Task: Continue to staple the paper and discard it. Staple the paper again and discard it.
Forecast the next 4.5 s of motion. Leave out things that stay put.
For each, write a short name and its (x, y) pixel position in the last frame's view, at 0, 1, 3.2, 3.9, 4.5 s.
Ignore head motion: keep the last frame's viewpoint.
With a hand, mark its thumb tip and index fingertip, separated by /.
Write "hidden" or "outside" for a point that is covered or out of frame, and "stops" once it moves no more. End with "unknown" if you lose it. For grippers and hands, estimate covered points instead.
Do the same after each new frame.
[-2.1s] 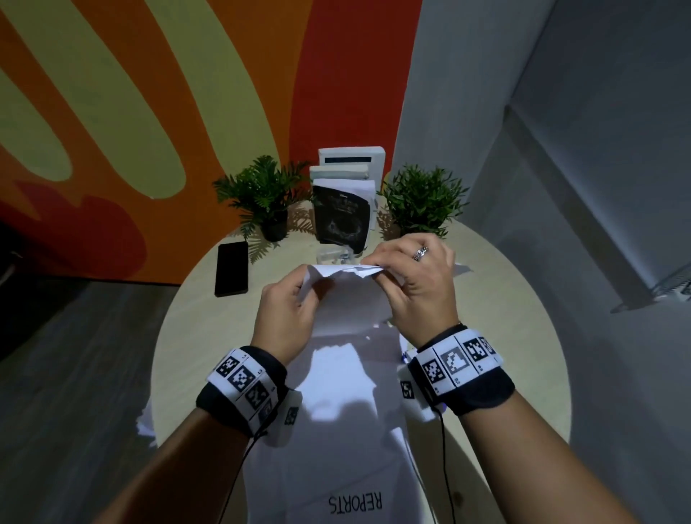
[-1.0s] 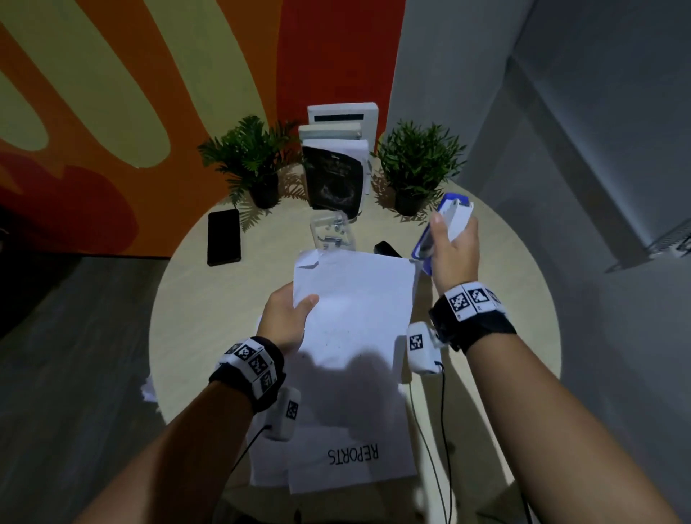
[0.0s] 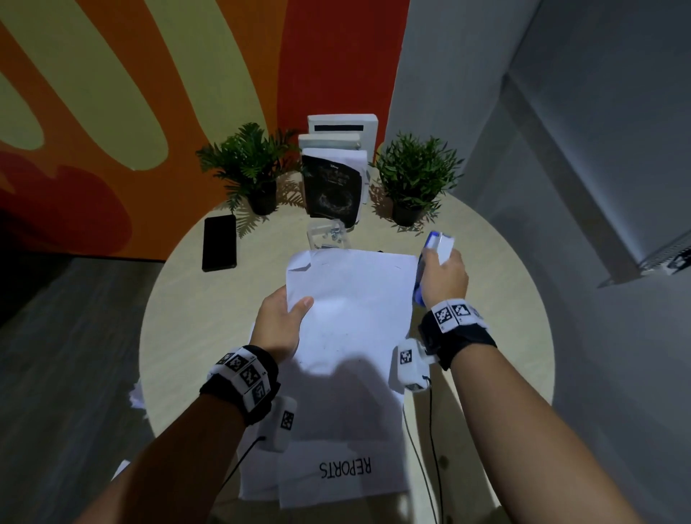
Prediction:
white paper with folded corner: (345, 335) (335, 305) (134, 384) (166, 383) (91, 372)
white paper marked URGENT: hidden hidden hidden (196, 385) (262, 349)
left hand: (306, 297)/(315, 285) (303, 272)/(310, 263) (89, 399)/(93, 394) (134, 393)/(136, 388) (70, 350)/(79, 345)
right hand: (431, 241)/(431, 254) (387, 283)/(380, 282) (146, 392)/(167, 380) (186, 393)/(198, 386) (102, 353)/(107, 347)

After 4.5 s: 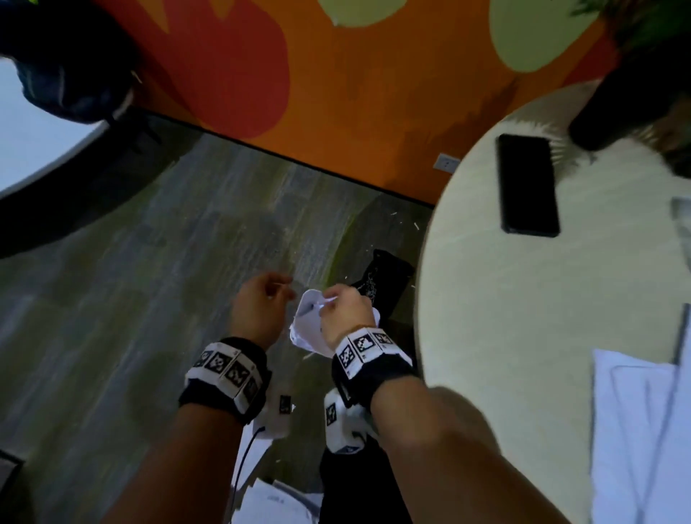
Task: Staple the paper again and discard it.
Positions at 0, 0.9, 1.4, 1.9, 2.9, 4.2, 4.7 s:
white paper marked URGENT: (678, 432) outside outside outside outside outside outside
left hand: (284, 290)/(293, 284) outside/(678, 406) outside outside outside outside outside
right hand: (325, 306)/(324, 295) outside outside outside outside outside outside

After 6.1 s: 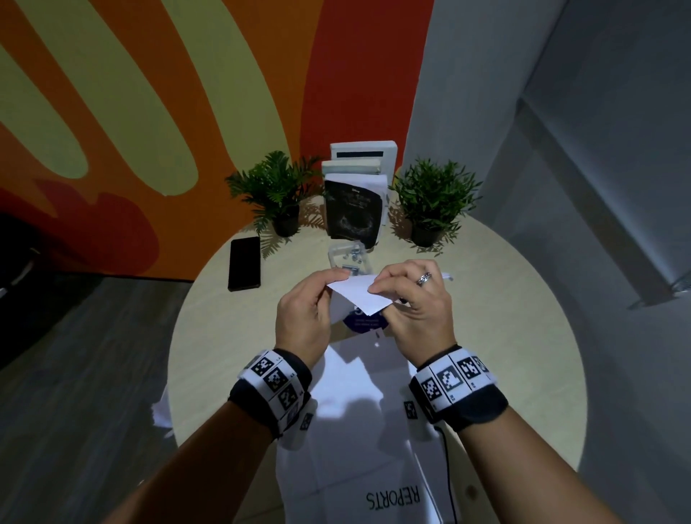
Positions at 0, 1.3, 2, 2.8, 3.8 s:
white paper marked URGENT: (358, 296) (372, 346) (372, 342) (372, 337) (360, 321)
blue and white stapler: hidden (453, 243) (459, 274) hidden hidden
left hand: (319, 290)/(342, 272) (338, 318)/(349, 303) (330, 311)/(343, 295) (330, 310)/(338, 295) (316, 294)/(319, 282)
right hand: (394, 299)/(377, 290) (449, 236)/(461, 234) (457, 262)/(460, 268) (420, 288)/(425, 282) (413, 305)/(417, 296)

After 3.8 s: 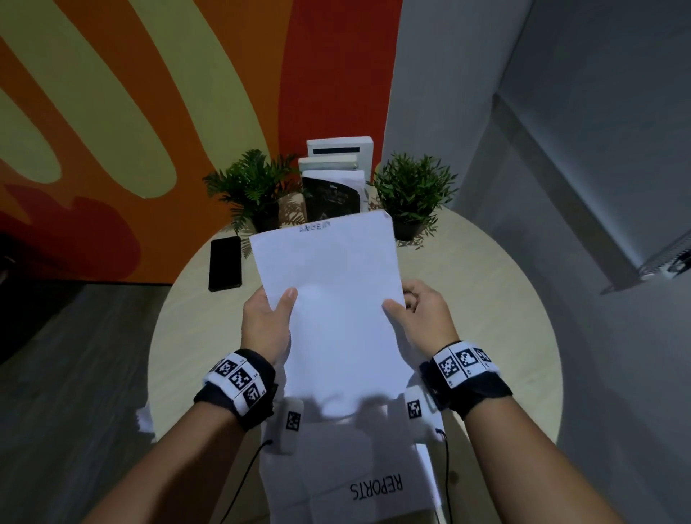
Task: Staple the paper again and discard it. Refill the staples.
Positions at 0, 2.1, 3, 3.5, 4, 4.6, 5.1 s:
white paper marked URGENT: (335, 313) (172, 405) (81, 392) hidden hidden hidden hidden
blue and white stapler: hidden hidden (434, 372) (434, 372) (370, 317) (305, 282) (305, 282)
left hand: (292, 289)/(295, 278) (146, 418)/(150, 417) (133, 358)/(142, 349) (315, 396)/(269, 360) (304, 363)/(278, 335) (298, 342)/(282, 327) (331, 310)/(339, 302)
right hand: (388, 297)/(393, 288) (189, 415)/(205, 407) (161, 362)/(169, 362) (377, 366)/(382, 337) (379, 326)/(386, 312) (326, 266)/(329, 261) (392, 290)/(402, 287)

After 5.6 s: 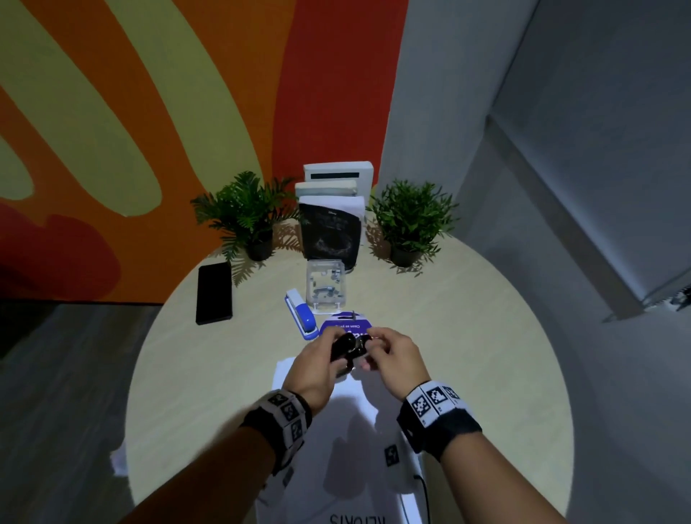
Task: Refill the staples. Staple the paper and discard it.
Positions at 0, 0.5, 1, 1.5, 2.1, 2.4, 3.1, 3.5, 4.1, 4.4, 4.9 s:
black stapler: (352, 346) (343, 346) (335, 335) (328, 340) (322, 348) (322, 357) (325, 391) (324, 396) (339, 389) (342, 392) (340, 385)
strip of staples: hidden hidden hidden hidden hidden (340, 300) (344, 380) hidden hidden hidden hidden
left hand: (337, 357)/(348, 336) (303, 362)/(299, 349) (323, 350)/(318, 330) (311, 349)/(311, 333) (306, 359)/(306, 344) (305, 374)/(303, 355) (308, 413)/(306, 390) (309, 418)/(307, 391) (315, 419)/(320, 396) (303, 411)/(308, 392) (346, 385)/(333, 368)
right hand: (369, 343)/(363, 339) (397, 329)/(394, 347) (372, 321)/(362, 331) (329, 283)/(331, 287) (328, 263)/(327, 265) (335, 305)/(338, 300) (350, 383)/(343, 375) (345, 383)/(339, 377) (380, 365)/(373, 365) (388, 368)/(376, 372) (347, 398)/(342, 358)

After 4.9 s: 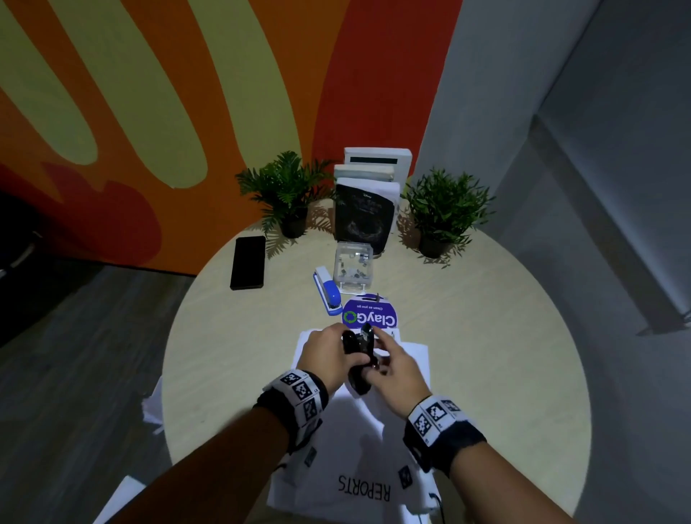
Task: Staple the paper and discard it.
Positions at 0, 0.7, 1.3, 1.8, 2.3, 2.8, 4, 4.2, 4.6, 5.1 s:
white sheets marked REPORTS: (358, 438) (358, 438) (358, 438) (358, 438) (355, 415) (355, 407) (391, 407) (378, 410) (372, 412) (367, 388)
black stapler: (360, 357) (426, 381) (449, 360) (458, 371) stops
left hand: (366, 355)/(355, 339) (350, 379)/(331, 360) (328, 387)/(310, 367) (326, 392)/(311, 371) (327, 394)/(314, 371) (318, 375)/(313, 360) (314, 355)/(315, 364) (341, 366)/(325, 358) (295, 357)/(290, 356) (323, 354)/(330, 342)
right hand: (366, 368)/(364, 330) (415, 391)/(432, 376) (450, 367)/(455, 369) (398, 406)/(407, 386) (394, 403)/(404, 382) (391, 401)/(404, 378) (438, 383)/(438, 381) (415, 378)/(413, 386) (415, 378)/(416, 387) (401, 361)/(418, 341)

